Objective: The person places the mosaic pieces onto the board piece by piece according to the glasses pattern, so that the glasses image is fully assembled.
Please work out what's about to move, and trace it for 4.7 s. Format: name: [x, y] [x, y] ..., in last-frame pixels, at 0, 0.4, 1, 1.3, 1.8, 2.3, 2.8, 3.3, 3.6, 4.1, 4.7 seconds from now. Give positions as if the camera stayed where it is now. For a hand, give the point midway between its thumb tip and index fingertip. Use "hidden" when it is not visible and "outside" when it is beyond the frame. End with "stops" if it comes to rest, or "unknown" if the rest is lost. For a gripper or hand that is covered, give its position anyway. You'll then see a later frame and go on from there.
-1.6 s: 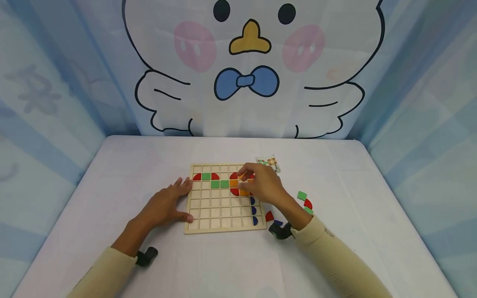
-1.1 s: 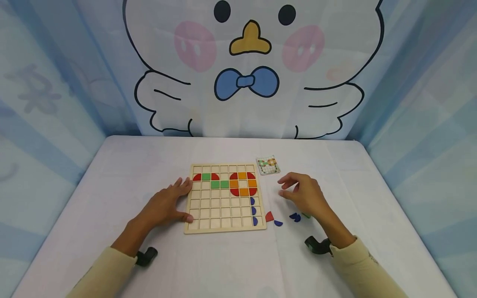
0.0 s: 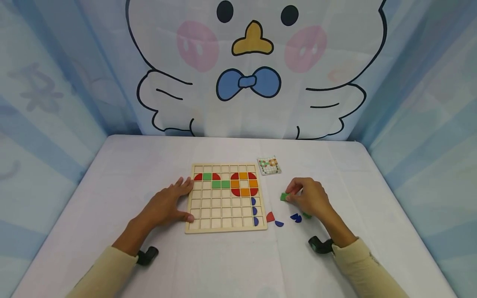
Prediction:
green square tile: [284, 197] [261, 192] [232, 190] [218, 188] [201, 187] [197, 185] stops
right hand: [288, 194] [265, 190] [236, 188] [222, 186] [207, 184] [202, 182] [202, 182] [216, 186] [234, 189] [265, 198] [271, 213]

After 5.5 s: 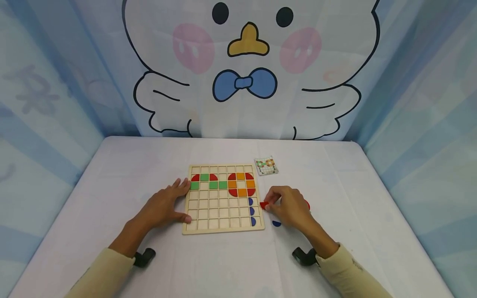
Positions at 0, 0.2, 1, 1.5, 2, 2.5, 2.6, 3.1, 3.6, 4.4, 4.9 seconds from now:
red quarter-circle tile: [263, 205] [256, 201] [215, 198] [196, 194] stops
right hand: [265, 205] [257, 201] [219, 197] [202, 192] [199, 191] [199, 191] [200, 190] [221, 188] [251, 189] [298, 198] [303, 209]

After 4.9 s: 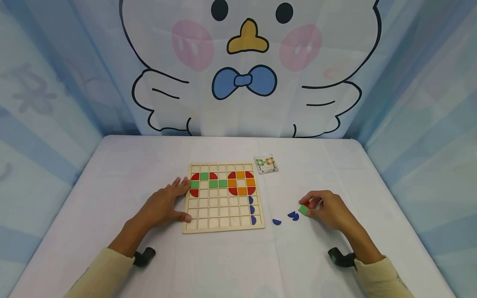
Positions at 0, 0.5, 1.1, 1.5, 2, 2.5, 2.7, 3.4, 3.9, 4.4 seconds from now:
green square tile: [304, 210] [298, 208] [280, 197] [258, 192] [236, 190] [214, 188] [208, 188] [203, 194] stops
right hand: [303, 207] [299, 207] [283, 195] [262, 191] [241, 188] [220, 187] [213, 187] [208, 191] [215, 188] [236, 182]

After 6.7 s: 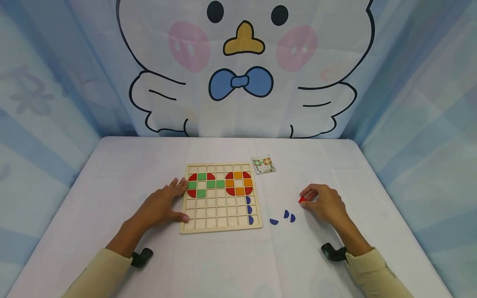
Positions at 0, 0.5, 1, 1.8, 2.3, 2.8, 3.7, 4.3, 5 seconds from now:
red quarter-circle tile: [302, 199] [292, 195] [270, 194] [240, 197] [223, 199] [212, 195] stops
right hand: [301, 199] [291, 196] [271, 192] [242, 195] [226, 197] [215, 192] [213, 190] [229, 189] [259, 191]

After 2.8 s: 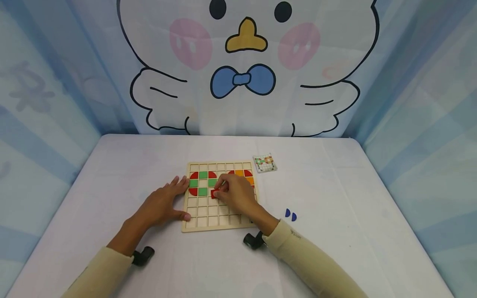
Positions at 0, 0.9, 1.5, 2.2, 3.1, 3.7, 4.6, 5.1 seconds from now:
blue semicircle tile: [275, 221] [275, 221] [275, 221] [275, 221] [274, 221] [273, 219] [254, 214] [226, 208]
right hand: [216, 191] [214, 189] [230, 188] [261, 190] [277, 215] [275, 220] [255, 213] [228, 205]

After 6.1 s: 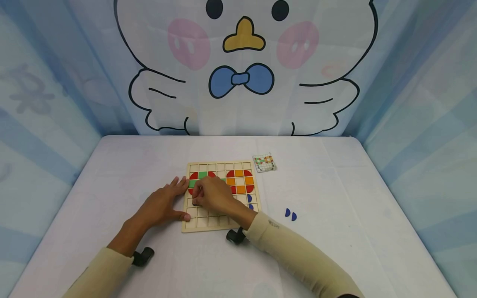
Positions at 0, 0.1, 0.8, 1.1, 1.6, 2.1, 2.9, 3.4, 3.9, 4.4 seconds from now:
right hand: [195, 200] [195, 200] [222, 198] [239, 202] [251, 215] [254, 219] [247, 217] [247, 219] [256, 214] [281, 205]

